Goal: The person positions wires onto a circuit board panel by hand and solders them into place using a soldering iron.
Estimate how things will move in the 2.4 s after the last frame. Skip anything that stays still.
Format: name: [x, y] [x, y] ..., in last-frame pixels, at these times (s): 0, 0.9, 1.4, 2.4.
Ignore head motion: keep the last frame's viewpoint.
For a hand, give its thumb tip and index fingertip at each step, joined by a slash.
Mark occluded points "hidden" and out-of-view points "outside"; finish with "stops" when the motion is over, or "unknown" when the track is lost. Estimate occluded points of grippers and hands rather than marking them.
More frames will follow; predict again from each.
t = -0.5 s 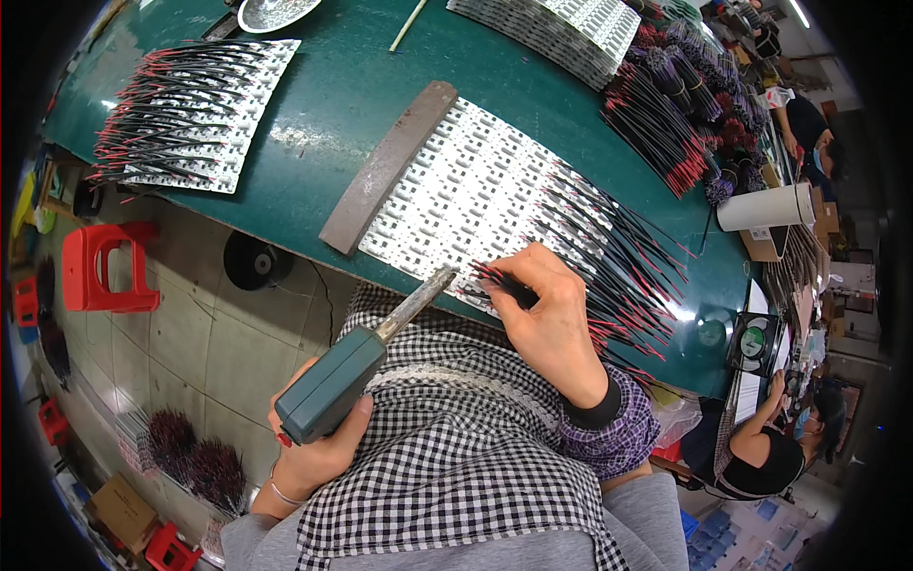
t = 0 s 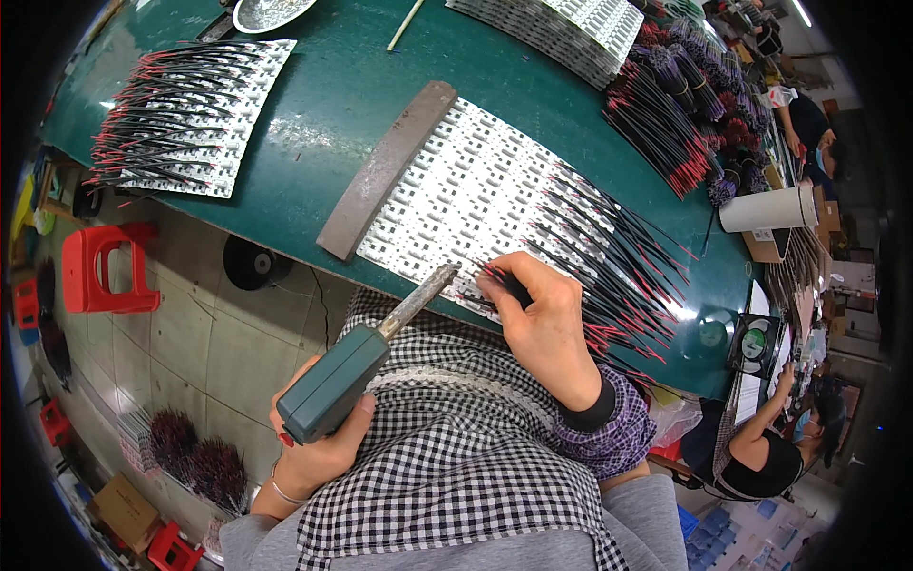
green soldering gun: [351, 364] [369, 365] [366, 368] [360, 365]
left hand: [367, 402]/[355, 371] [375, 397]/[369, 379] stops

